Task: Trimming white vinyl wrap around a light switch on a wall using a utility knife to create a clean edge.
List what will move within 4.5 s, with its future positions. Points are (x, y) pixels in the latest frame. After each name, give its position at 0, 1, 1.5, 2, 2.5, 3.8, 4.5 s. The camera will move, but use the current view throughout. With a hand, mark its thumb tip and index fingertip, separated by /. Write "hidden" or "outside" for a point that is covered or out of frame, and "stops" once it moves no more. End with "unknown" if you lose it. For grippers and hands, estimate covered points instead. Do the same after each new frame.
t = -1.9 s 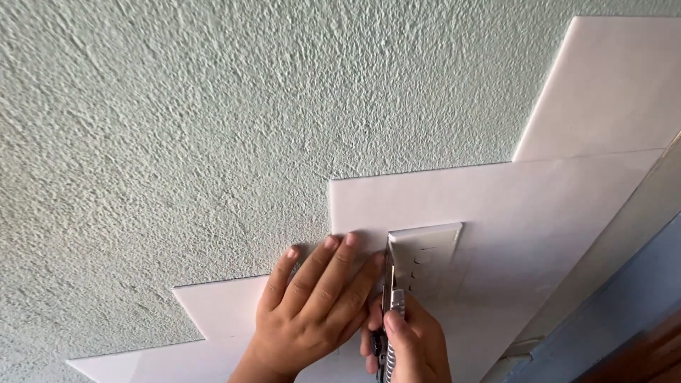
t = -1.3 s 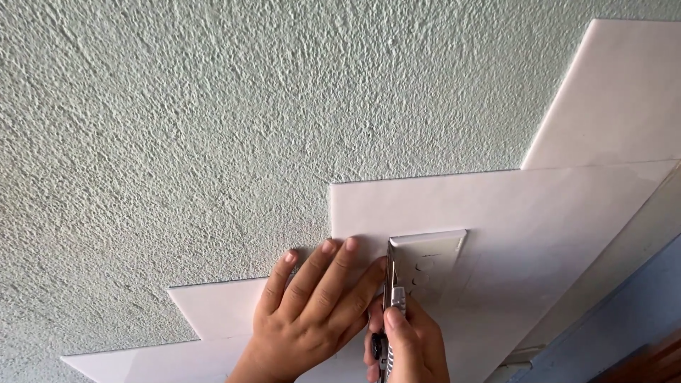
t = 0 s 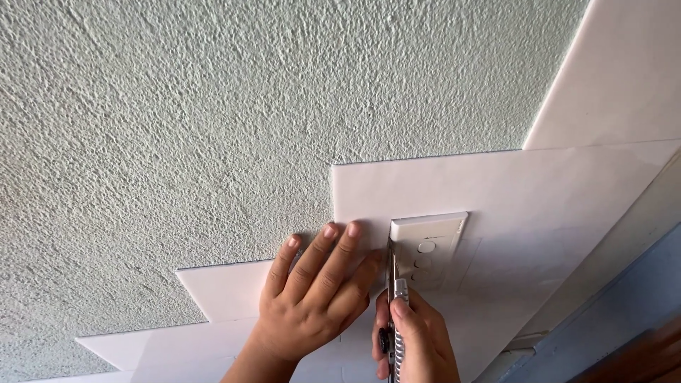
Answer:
left hand: (374, 276)/(374, 261) (364, 280)/(367, 264) (363, 283)/(366, 264) (362, 285)/(367, 262) (364, 285)/(368, 264) (364, 285)/(366, 266) (374, 297)/(381, 253)

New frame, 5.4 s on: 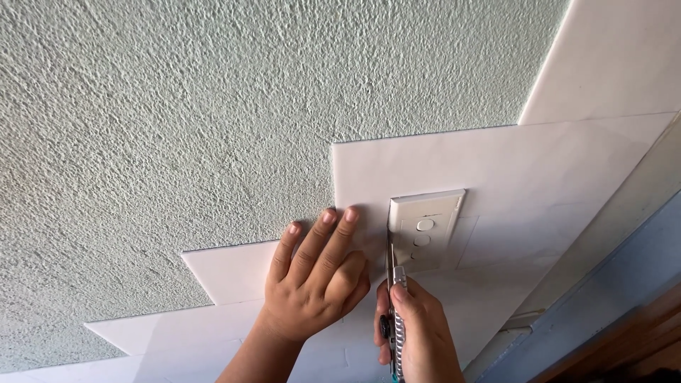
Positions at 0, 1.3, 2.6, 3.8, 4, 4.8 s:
silver and teal utility knife: (394, 302) (401, 303) (397, 282) (396, 295) (395, 296) (451, 317)
left hand: (360, 262)/(352, 262) (358, 262)/(353, 259) (358, 267)/(353, 263) (357, 267)/(351, 263) (358, 266)/(352, 264) (366, 271)/(371, 237)
right hand: (397, 286)/(380, 314) (400, 289)/(384, 314) (401, 265)/(383, 293) (399, 275)/(380, 303) (399, 279)/(381, 306) (453, 309)/(423, 311)

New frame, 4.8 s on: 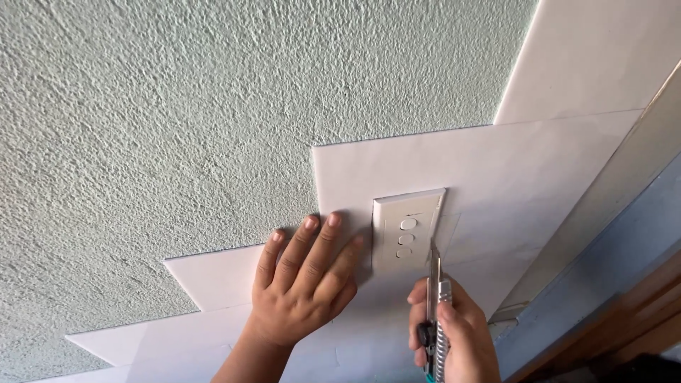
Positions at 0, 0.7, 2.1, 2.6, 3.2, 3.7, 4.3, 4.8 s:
silver and teal utility knife: (436, 313) (383, 294) (446, 269) (443, 268) (442, 269) (448, 271) (450, 275) (448, 277)
left hand: (351, 271)/(356, 237) (354, 272)/(349, 225) (375, 273)/(352, 225) (374, 273)/(351, 225) (367, 270)/(355, 228) (388, 288)/(342, 241) (404, 286)/(357, 225) (399, 281)/(356, 225)
right hand: (438, 304)/(410, 307) (387, 277)/(366, 292) (462, 257)/(432, 268) (459, 253)/(431, 267) (458, 253)/(428, 269) (458, 256)/(433, 270) (457, 258)/(436, 269) (452, 254)/(430, 268)

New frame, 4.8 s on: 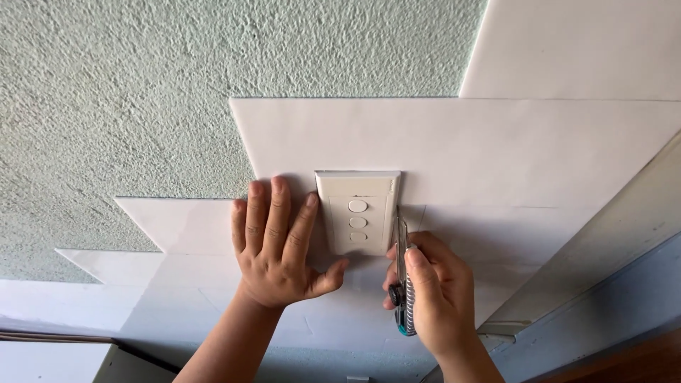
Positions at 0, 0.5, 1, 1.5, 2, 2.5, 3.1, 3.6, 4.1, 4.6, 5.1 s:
silver and teal utility knife: (403, 273) (403, 273) (404, 275) (404, 274) (403, 275) (402, 280) (401, 279) (399, 285) (407, 283) (399, 286) (398, 287)
right hand: (412, 250)/(390, 260) (412, 247)/(392, 262) (411, 251)/(390, 263) (413, 251)/(392, 263) (412, 245)/(393, 267) (412, 256)/(390, 268) (409, 250)/(391, 271) (406, 257)/(391, 278) (417, 261)/(395, 273) (406, 260)/(391, 279) (404, 263)/(391, 280)

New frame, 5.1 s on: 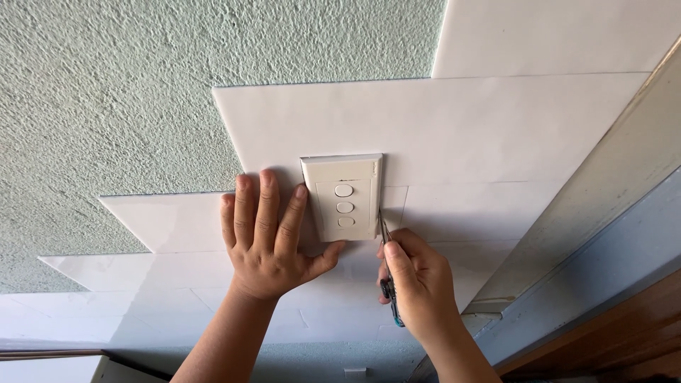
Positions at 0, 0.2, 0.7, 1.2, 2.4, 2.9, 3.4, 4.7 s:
silver and teal utility knife: (388, 268) (388, 270) (390, 253) (389, 254) (393, 259) (391, 260) (391, 257) (391, 269)
right hand: (392, 245)/(381, 263) (390, 248)/(380, 265) (397, 228)/(380, 243) (395, 228)/(379, 242) (399, 232)/(380, 246) (398, 235)/(381, 248) (397, 229)/(380, 248) (394, 245)/(381, 260)

